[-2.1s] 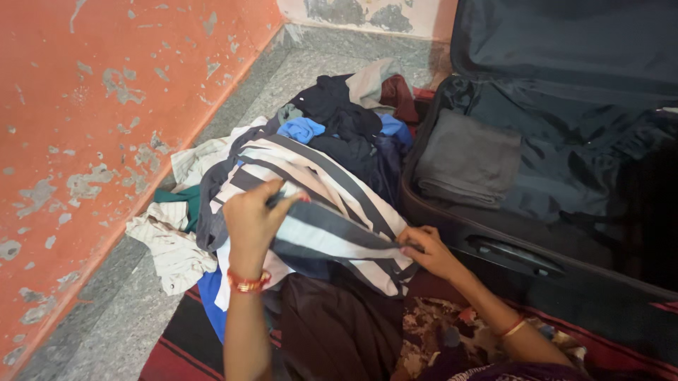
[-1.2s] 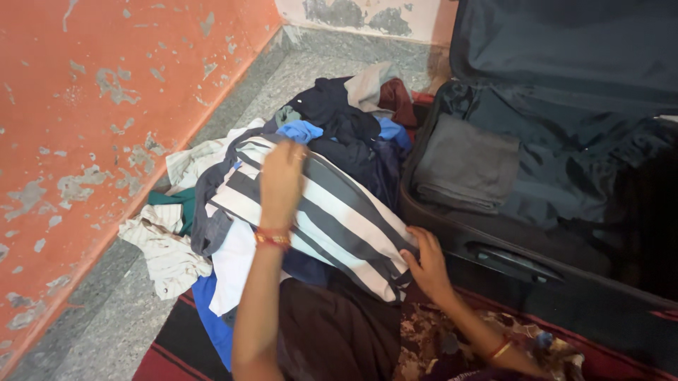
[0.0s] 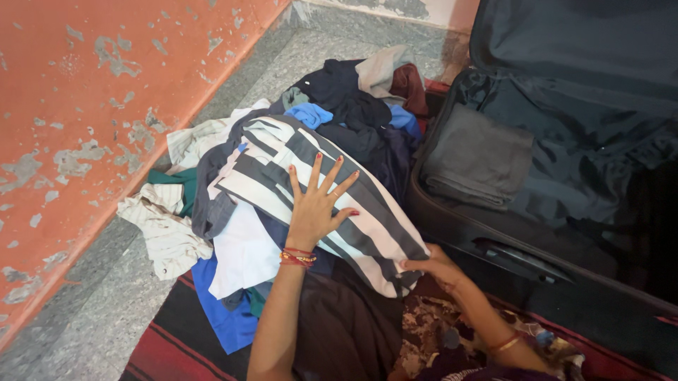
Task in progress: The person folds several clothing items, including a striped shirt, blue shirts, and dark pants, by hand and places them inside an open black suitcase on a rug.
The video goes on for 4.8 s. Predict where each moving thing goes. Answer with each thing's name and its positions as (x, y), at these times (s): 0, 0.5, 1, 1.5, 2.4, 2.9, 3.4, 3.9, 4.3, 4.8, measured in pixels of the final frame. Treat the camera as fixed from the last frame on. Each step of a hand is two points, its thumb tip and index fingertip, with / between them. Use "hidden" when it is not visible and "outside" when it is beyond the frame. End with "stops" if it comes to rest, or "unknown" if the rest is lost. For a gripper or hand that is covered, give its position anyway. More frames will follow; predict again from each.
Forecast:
black and white striped shirt: (323, 203) (343, 208) (314, 184) (299, 178) (307, 179) (300, 187) (304, 185) (317, 194) (330, 201) (337, 205)
left hand: (358, 212)/(358, 173) (369, 217)/(374, 188) (283, 211)/(312, 187) (294, 182)/(279, 171) (270, 179)/(242, 170) (253, 182)/(232, 186) (258, 183)/(233, 190) (271, 180)/(246, 178) (284, 178)/(252, 171) (334, 137)/(323, 137)
right hand: (405, 266)/(403, 251) (448, 238)/(430, 235) (380, 151)/(365, 155) (320, 155)/(313, 147) (332, 143)/(326, 140) (312, 143)/(307, 127) (321, 162)/(315, 145) (336, 172)/(332, 154) (344, 173)/(339, 146) (348, 182)/(345, 169)

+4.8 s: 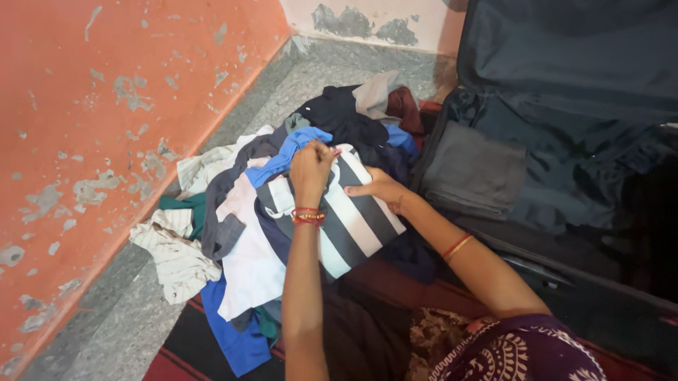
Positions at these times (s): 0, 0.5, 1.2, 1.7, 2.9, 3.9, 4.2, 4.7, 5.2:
black and white striped shirt: (337, 214) (344, 204) (525, 149) (568, 196) (566, 193) (574, 197) stops
left hand: (332, 151)/(322, 151) (299, 194)/(273, 191) (464, 137)/(471, 129) (536, 180)/(529, 142) (529, 225)/(543, 187) (530, 250)/(538, 228) (514, 249)/(524, 230) (509, 244)/(526, 224) (509, 247)/(520, 223)
right hand: (346, 192)/(344, 181) (361, 192)/(362, 161) (557, 140)/(575, 103) (595, 185)/(621, 167) (561, 219)/(572, 181) (571, 229)/(571, 209) (577, 221)/(590, 193) (581, 225)/(588, 199) (574, 218)/(602, 183)

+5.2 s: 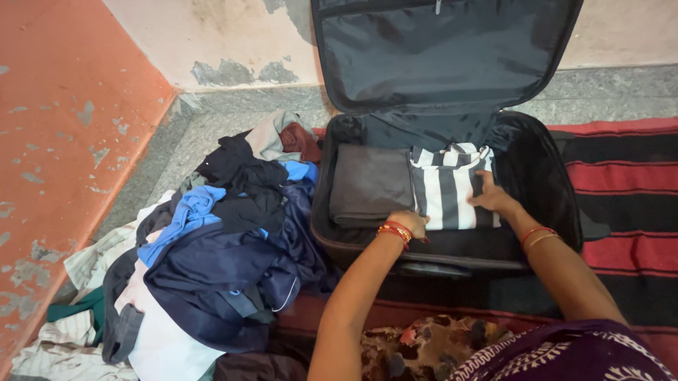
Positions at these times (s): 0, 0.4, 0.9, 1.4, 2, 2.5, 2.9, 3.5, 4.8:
black and white striped shirt: (453, 187) (474, 186) (488, 185) (491, 187) (467, 200) stops
dark track pants with white marks: (244, 183) (244, 183) (244, 183) (244, 183) (244, 183) (244, 183) (244, 183) (248, 173) (340, 200)
left hand: (423, 241)/(427, 216) (429, 240)/(433, 214) (429, 237)/(433, 217) (431, 229)/(423, 202) (431, 226)/(426, 208) (385, 223)/(379, 230) (371, 225)/(369, 225) (270, 212)/(260, 192) (327, 227)/(326, 222)
right hand: (463, 201)/(475, 166) (499, 189)/(493, 171) (507, 181)/(514, 167) (480, 209)/(486, 168) (438, 218)/(428, 200) (397, 232)/(392, 220) (391, 230)/(387, 219) (367, 234)/(366, 228) (418, 215)/(408, 208)

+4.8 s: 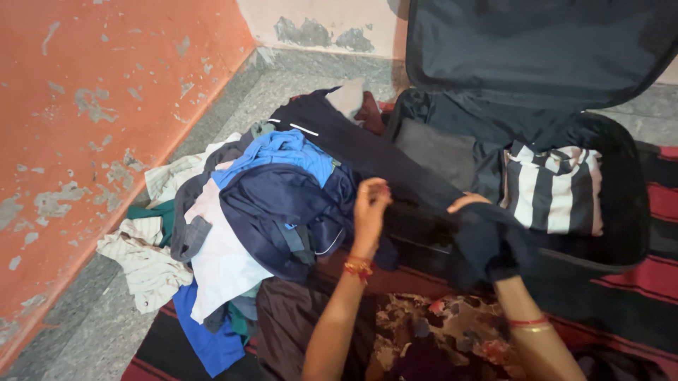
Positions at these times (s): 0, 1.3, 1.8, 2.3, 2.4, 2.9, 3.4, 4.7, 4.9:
dark track pants with white marks: (397, 169) (399, 199) (443, 198) (420, 213) (417, 216) (378, 208) (333, 235) (332, 241) (328, 239)
left hand: (386, 189)/(385, 184) (436, 257)/(431, 246) (355, 224)/(341, 209) (343, 245)/(330, 233) (343, 246)/(335, 233) (320, 222)/(308, 209) (212, 257)/(211, 245) (220, 250)/(221, 240) (212, 246)/(211, 235)
right hand: (478, 193)/(468, 186) (479, 237)/(473, 235) outside (650, 271)/(656, 276) (650, 254)/(660, 258) (397, 225)/(380, 194) (407, 319)/(378, 310) (318, 177)/(316, 164) (332, 192)/(328, 175)

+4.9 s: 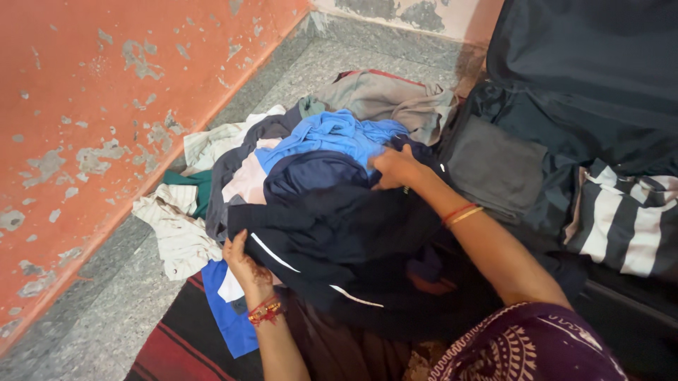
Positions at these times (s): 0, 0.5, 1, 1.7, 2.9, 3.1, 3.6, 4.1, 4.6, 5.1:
dark track pants with white marks: (362, 239) (374, 217) (384, 216) (399, 223) (408, 257) (417, 268) (433, 267) (423, 243) (398, 228) (391, 223)
left hand: (243, 232)/(244, 220) (262, 186)/(262, 179) (300, 186)/(288, 167) (356, 183)/(344, 173) (397, 206)/(379, 183) (417, 225)/(406, 190) (395, 213)/(397, 204) (301, 150)/(298, 142) (281, 149)/(275, 151) (293, 148)/(277, 150)
right hand: (374, 191)/(373, 171) (420, 121)/(426, 115) (437, 136)/(445, 126) (418, 157)/(429, 152) (407, 223)/(409, 198) (417, 216)/(425, 191) (408, 242)/(410, 213) (439, 243)/(445, 218) (453, 228)/(458, 208) (455, 218)/(459, 202)

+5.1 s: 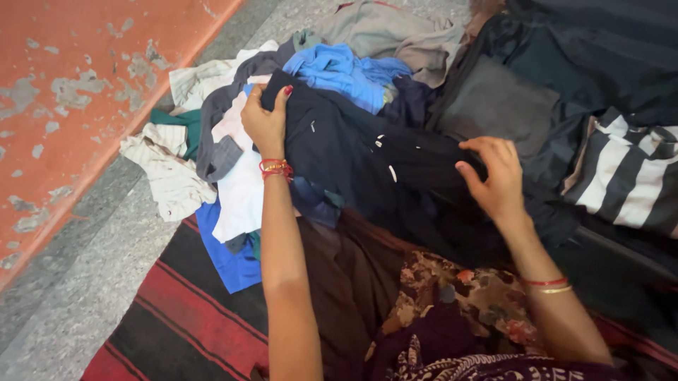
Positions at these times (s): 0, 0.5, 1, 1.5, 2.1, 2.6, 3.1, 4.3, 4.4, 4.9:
dark track pants with white marks: (392, 169) (385, 169) (387, 168) (380, 168) (363, 192) (374, 166) (366, 163) (394, 173) stops
left hand: (289, 86)/(272, 89) (254, 102)/(242, 100) (243, 117)/(236, 117) (237, 122)/(232, 124) (174, 123)/(164, 126) (266, 94)/(251, 83) (433, 145)/(432, 132) (397, 133)/(397, 127) stops
right hand: (460, 163)/(466, 146) (391, 222)/(394, 210) (465, 160)/(472, 145) (449, 149)/(452, 136) (500, 188)/(491, 173) (446, 153)/(450, 142) (450, 151)/(449, 146) (558, 205)/(558, 198) (545, 238)/(546, 214) (557, 307)/(567, 302)

